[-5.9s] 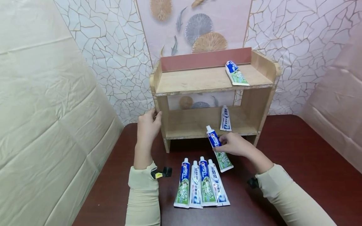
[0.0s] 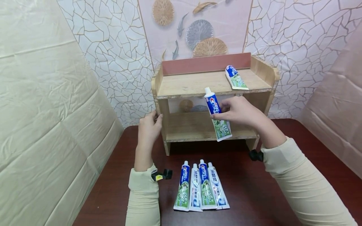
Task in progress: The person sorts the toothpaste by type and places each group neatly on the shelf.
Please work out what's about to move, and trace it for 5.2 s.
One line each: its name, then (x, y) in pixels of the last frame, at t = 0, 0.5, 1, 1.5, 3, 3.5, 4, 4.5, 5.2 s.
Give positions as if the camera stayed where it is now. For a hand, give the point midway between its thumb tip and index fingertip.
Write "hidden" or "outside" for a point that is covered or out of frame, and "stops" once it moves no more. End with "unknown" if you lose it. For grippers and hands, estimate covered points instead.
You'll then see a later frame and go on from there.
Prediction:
blue and green Crest toothpaste tube: (218, 116) (216, 110) (214, 104) (211, 94) (209, 75) (211, 72) stops
right hand: (218, 115) (216, 110) (214, 104) (212, 96) (210, 75) (212, 72) (212, 71) stops

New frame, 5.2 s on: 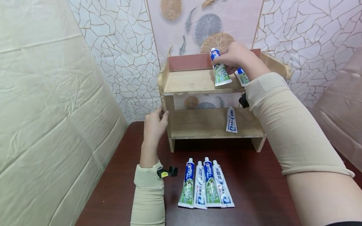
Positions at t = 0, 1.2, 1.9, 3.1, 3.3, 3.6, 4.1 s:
right hand: (220, 65) (221, 70) (223, 70) (223, 67) (223, 67) (224, 68) (224, 72)

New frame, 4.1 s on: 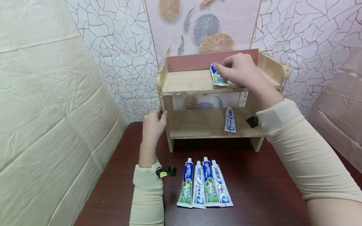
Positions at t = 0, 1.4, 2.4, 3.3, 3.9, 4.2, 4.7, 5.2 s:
right hand: (222, 72) (220, 96) (218, 117) (216, 130) (214, 134) (215, 135) (216, 136) (216, 150)

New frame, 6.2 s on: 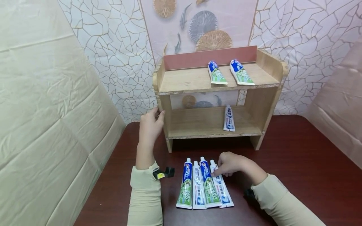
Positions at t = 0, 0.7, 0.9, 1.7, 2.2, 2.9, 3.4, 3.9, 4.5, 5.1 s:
white toothpaste tube: (221, 185) (222, 185) (222, 185) (222, 185) (224, 182) (226, 176) (225, 170) (223, 166) (223, 163) (221, 158)
right hand: (220, 174) (219, 176) (219, 175) (219, 175) (219, 175) (221, 170) (222, 164) (221, 161) (221, 157) (220, 153)

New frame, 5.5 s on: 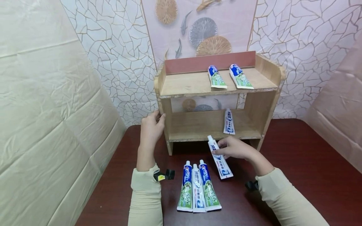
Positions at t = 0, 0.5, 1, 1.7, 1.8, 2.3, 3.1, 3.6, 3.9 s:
white toothpaste tube: (220, 158) (218, 154) (216, 150) (215, 145) (215, 144) (214, 141) (213, 137) (213, 134) (213, 133)
right hand: (218, 153) (216, 149) (215, 146) (214, 140) (214, 140) (214, 137) (213, 133) (213, 130) (213, 129)

